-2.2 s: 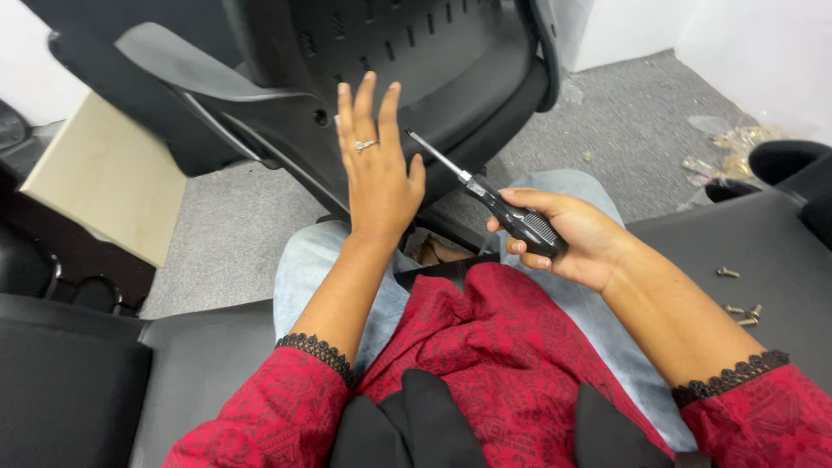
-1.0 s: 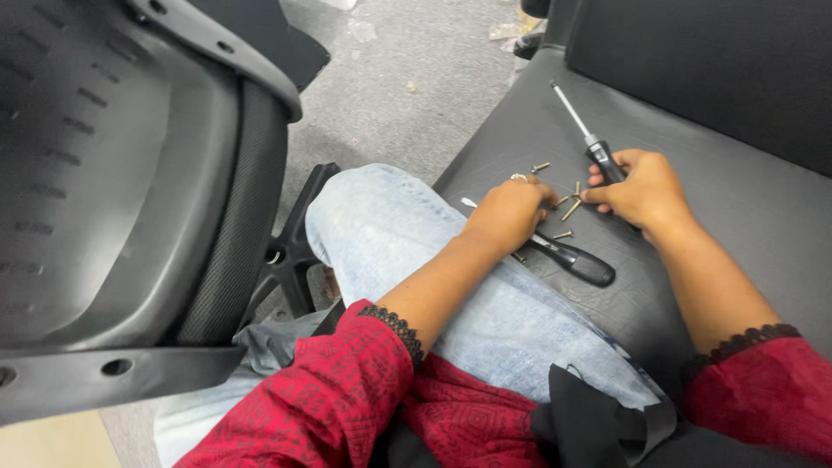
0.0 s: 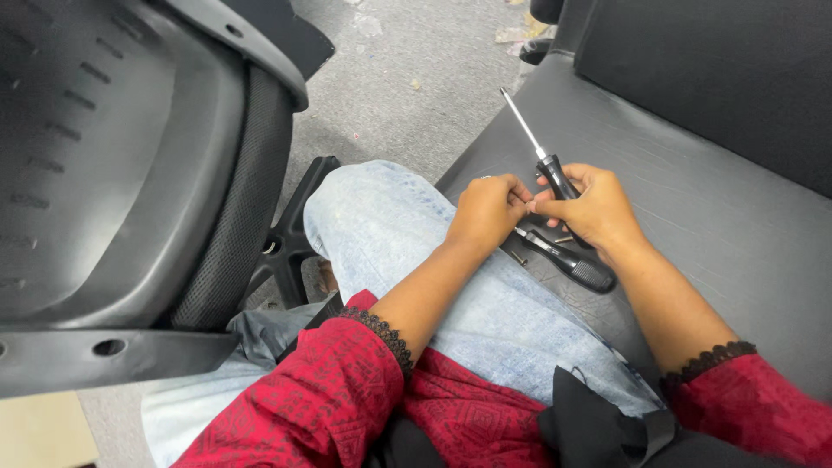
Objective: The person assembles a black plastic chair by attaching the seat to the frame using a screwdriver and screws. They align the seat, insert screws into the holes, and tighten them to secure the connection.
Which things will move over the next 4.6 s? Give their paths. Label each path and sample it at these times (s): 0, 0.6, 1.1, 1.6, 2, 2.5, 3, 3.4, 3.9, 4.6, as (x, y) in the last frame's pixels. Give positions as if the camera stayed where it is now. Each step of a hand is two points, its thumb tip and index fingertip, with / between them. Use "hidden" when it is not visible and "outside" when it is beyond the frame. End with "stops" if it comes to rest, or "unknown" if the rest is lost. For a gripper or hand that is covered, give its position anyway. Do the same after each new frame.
black-handled Phillips screwdriver: (551, 170) (436, 175) (294, 217) (110, 304) (77, 303) (70, 295) (77, 286) (64, 320) (48, 338) (43, 342)
small brass screw: hidden hidden (291, 246) (118, 334) (93, 337) (94, 336) (95, 328) (82, 341) hidden hidden
left hand: (535, 207)/(525, 201) (432, 206)/(431, 194) (178, 292)/(188, 285) (72, 335)/(56, 327) (59, 343)/(73, 325) (62, 344)/(76, 322) (59, 345)/(71, 324) (62, 344)/(72, 323) (64, 342)/(76, 323) (68, 341)/(78, 323)
right hand: (534, 205)/(538, 185) (433, 203)/(431, 196) (296, 252)/(301, 241) (130, 342)/(130, 319) (98, 339)/(100, 313) (95, 341)/(105, 307) (94, 332)/(106, 307) (89, 343)/(80, 322) (80, 347)/(71, 330) (80, 351)/(69, 333)

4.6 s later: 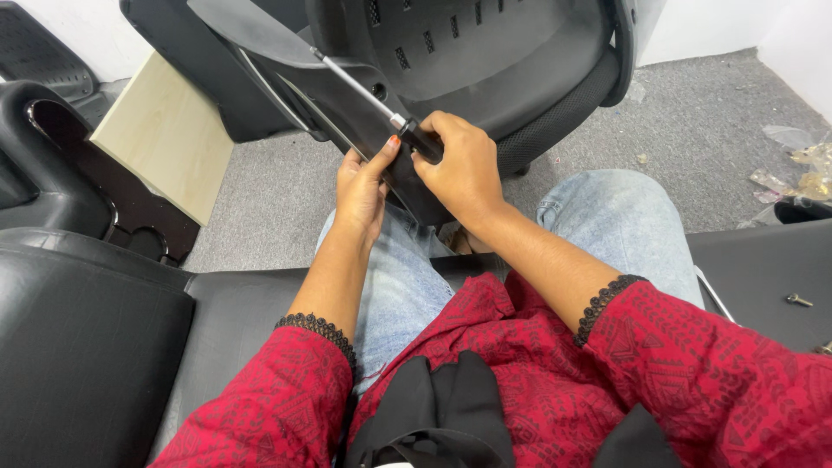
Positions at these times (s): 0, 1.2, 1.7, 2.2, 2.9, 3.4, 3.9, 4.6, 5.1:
black-handled Phillips screwdriver: (407, 129) (363, 176) (370, 178) (369, 178) (370, 179) (369, 178) (369, 183) stops
left hand: (391, 140)/(386, 135) (392, 144)/(364, 156) (400, 145)/(373, 160) (399, 145)/(372, 161) stops
right hand: (414, 152)/(424, 136) (412, 158)/(417, 142) (413, 153)/(421, 141) (411, 152)/(420, 141) (411, 148)/(425, 143) (413, 145)/(418, 138) (418, 153)/(417, 144) (412, 144)/(427, 119) (409, 146)/(427, 125)

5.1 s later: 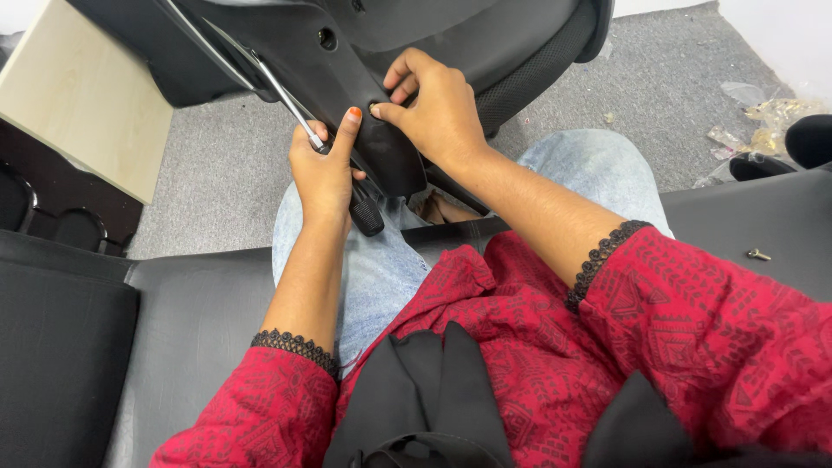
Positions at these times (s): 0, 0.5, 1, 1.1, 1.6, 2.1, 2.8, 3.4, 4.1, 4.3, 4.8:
black-handled Phillips screwdriver: (325, 153) (326, 167) (436, 146) (456, 154) (475, 170) (476, 165) (478, 167) (474, 165) (470, 167) (470, 162) (457, 158)
small brass screw: (373, 108) (380, 108) (380, 108) (380, 108) (380, 108) (385, 112) (389, 114) (384, 113) (388, 116) (383, 112) (382, 100)
left hand: (354, 111)/(330, 133) (324, 123)/(337, 146) (416, 107)/(435, 118) (418, 108)/(426, 112) (364, 95)/(306, 100) (375, 102)/(332, 95) (379, 111)/(332, 97) (366, 102)/(337, 98) (375, 108)/(333, 94) (354, 97)/(332, 90) (355, 83)/(338, 77)
right hand: (376, 110)/(395, 86) (388, 130)/(402, 98) (469, 220)/(457, 185) (489, 213)/(474, 191) (508, 219)/(513, 185) (508, 218)/(515, 182) (508, 218)/(515, 183) (507, 216)/(516, 181) (502, 212)/(508, 170) (493, 197)/(491, 155) (476, 154)/(464, 159)

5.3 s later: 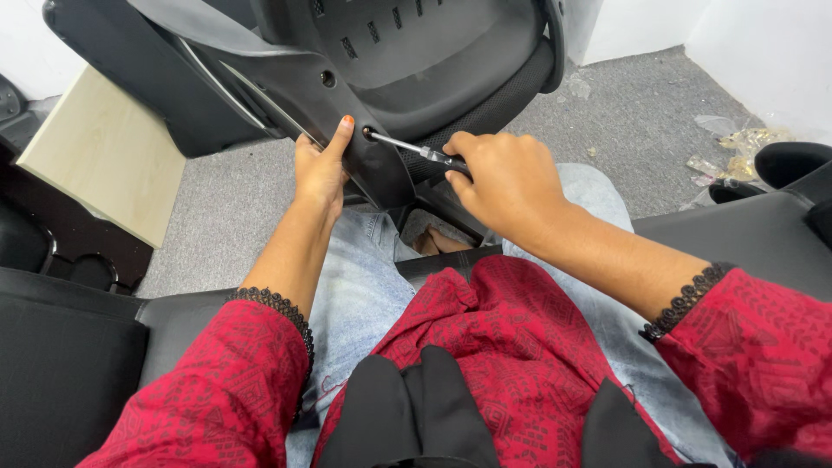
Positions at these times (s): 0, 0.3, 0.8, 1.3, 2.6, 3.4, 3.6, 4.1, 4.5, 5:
black-handled Phillips screwdriver: (442, 159) (439, 171) (446, 164) (437, 171) (437, 163) (432, 178) (431, 179) (435, 166) (432, 180) (438, 173)
right hand: (450, 175)/(457, 156) (445, 163)/(443, 176) (453, 181)/(458, 160) (460, 210)/(467, 167) (458, 182)/(465, 164) (448, 191)/(451, 173) (458, 176)/(447, 181) (461, 192)/(470, 169) (446, 186)/(455, 187) (462, 167)/(461, 179)

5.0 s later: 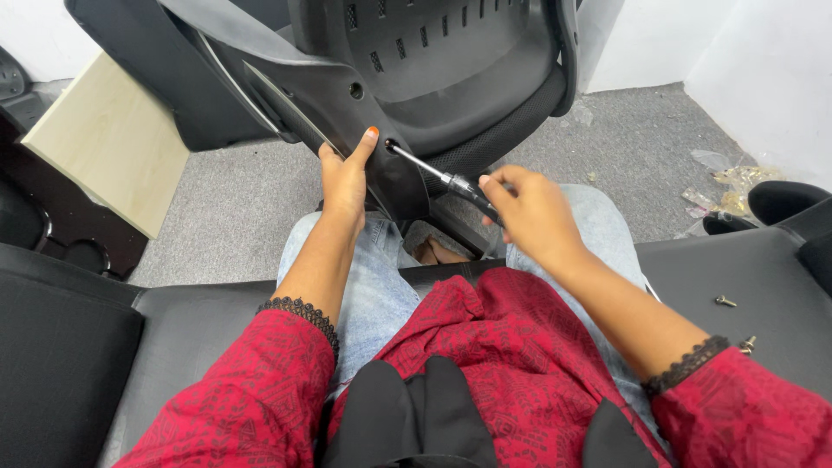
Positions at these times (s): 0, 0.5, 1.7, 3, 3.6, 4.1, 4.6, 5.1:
black-handled Phillips screwdriver: (459, 185) (457, 185) (457, 183) (447, 198) (454, 186) (466, 198) (459, 193) (456, 188)
right hand: (483, 181)/(480, 191) (477, 212)/(492, 198) (471, 217)/(487, 186) (470, 196)/(462, 204) (478, 188)/(478, 183) (487, 203)/(483, 205) (480, 201)/(477, 200) (465, 206)/(476, 192)

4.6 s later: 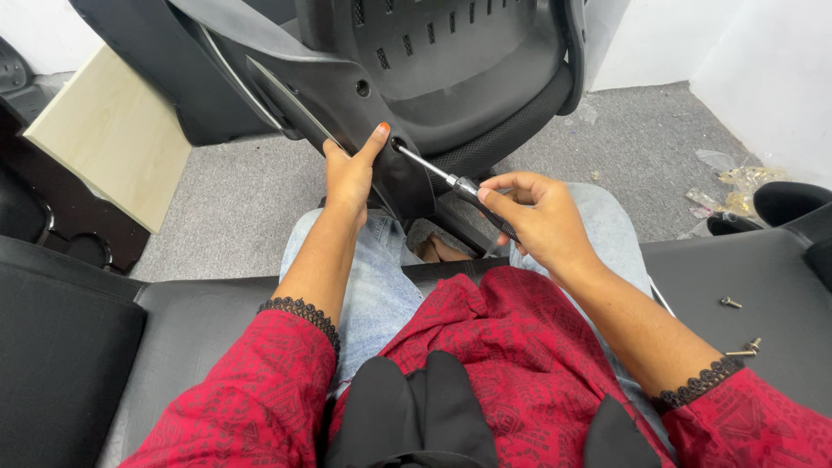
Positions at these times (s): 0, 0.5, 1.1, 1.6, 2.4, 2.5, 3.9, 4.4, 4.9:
right hand: (484, 195)/(481, 194) (469, 201)/(480, 187) (473, 188)/(468, 197) (477, 213)/(483, 188) (472, 214)/(476, 210) (473, 216)/(480, 193) (479, 197)/(477, 197) (470, 206)/(475, 185) (475, 195)/(468, 213)

